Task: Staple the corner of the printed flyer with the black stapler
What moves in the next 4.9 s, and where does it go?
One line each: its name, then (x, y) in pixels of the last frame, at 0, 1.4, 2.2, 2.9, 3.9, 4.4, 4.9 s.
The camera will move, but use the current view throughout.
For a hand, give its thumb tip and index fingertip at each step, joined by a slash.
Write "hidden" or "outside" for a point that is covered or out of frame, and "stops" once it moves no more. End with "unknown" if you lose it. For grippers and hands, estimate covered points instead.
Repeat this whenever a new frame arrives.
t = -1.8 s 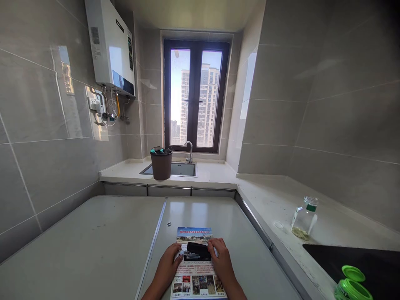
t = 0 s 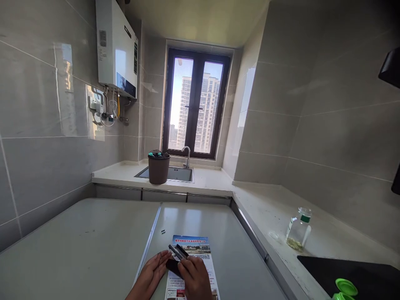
black stapler: (178, 260) (199, 263) stops
left hand: (163, 253)/(166, 252) (176, 276)/(178, 283) (176, 264)/(178, 280) (176, 263)/(175, 276) (159, 278)/(165, 267) unknown
right hand: (185, 270)/(178, 264) (173, 286)/(167, 280) (212, 247)/(208, 247) (228, 249)/(223, 248) (225, 261)/(218, 256) (207, 256)/(204, 255) (197, 266)/(197, 253)

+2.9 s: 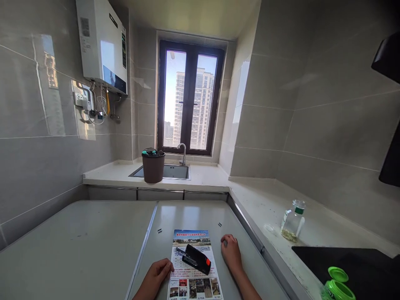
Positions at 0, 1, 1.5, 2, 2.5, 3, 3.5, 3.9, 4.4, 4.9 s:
black stapler: (196, 259) (196, 259) (196, 259) (194, 258) (190, 267) stops
left hand: (173, 262)/(172, 275) (157, 277)/(163, 266) unknown
right hand: (226, 244)/(220, 243) (223, 256)/(215, 252) (204, 253)/(201, 252) (194, 263)/(195, 250) (194, 275)/(192, 257) (192, 280)/(189, 262) (191, 280)/(190, 262) (194, 280)/(190, 261) stops

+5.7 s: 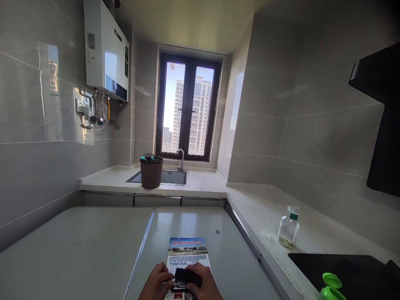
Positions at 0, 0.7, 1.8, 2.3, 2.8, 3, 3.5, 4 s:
black stapler: (187, 279) (187, 278) (186, 282) (189, 281) (187, 284) (185, 286) (219, 252) (218, 249)
left hand: (175, 279)/(175, 283) (172, 279)/(171, 283) (168, 280)/(168, 274) (150, 277)/(151, 267) (151, 278)/(151, 268) (152, 278)/(151, 267) (168, 257)/(169, 253) (184, 242)/(185, 243)
right hand: (192, 289)/(188, 268) (191, 289)/(188, 268) (185, 288)/(184, 271) (189, 286)/(187, 270) (185, 294)/(185, 272) (181, 295)/(181, 272) (219, 252)/(216, 241) (219, 251)/(214, 240)

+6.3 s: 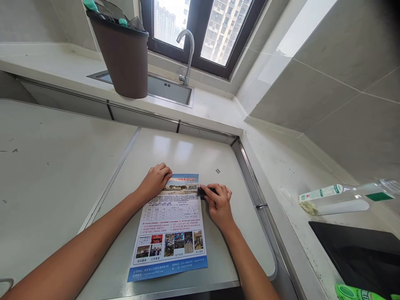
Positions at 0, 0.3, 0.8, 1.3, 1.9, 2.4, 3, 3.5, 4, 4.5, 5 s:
black stapler: (206, 192) (206, 192) (209, 192) (209, 189) (179, 197) (173, 198) (212, 196) (217, 200) (217, 201) (217, 201) (205, 199)
printed flyer: (172, 222) (172, 221) (171, 221) (172, 223) (167, 223) (175, 222) (213, 214) (217, 215) (215, 214) (215, 214) (203, 212)
left hand: (171, 174)/(172, 177) (171, 174)/(172, 177) (170, 174)/(171, 177) (170, 173)/(172, 172) (138, 153)/(129, 167) (138, 154)/(130, 167) (140, 154)/(131, 166) (139, 154)/(131, 167) (139, 154)/(130, 167) (139, 155)/(130, 168) (136, 155)/(129, 168)
right hand: (209, 195)/(200, 185) (209, 195)/(199, 186) (211, 202)/(196, 189) (215, 192)/(212, 178) (187, 203)/(181, 190) (180, 207)/(176, 189) (217, 202)/(215, 188) (221, 194)/(218, 187) (213, 180)/(212, 175) (212, 180)/(210, 172) (201, 178)/(198, 171)

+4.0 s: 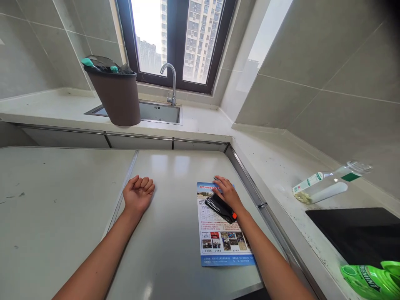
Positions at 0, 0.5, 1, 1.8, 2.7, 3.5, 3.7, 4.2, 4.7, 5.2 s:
black stapler: (221, 208) (221, 208) (209, 209) (153, 212) (147, 217) (142, 217) stops
printed flyer: (221, 223) (221, 223) (210, 223) (153, 231) (146, 236) (143, 234) stops
left hand: (141, 177)/(134, 191) (141, 178)/(135, 191) (138, 178)/(133, 192) (78, 184)/(80, 197) (86, 181)/(86, 196) (89, 179)/(88, 195) (91, 179)/(89, 195) (93, 178)/(91, 194) (95, 179)/(92, 194) (96, 180)/(92, 194)
right hand: (214, 189)/(212, 184) (212, 188)/(209, 181) (202, 189)/(198, 183) (148, 192)/(146, 184) (144, 195)/(141, 186) (171, 185)/(167, 178) (191, 178)/(189, 178) (189, 179)/(199, 187) (187, 180)/(198, 187) (186, 181)/(198, 187)

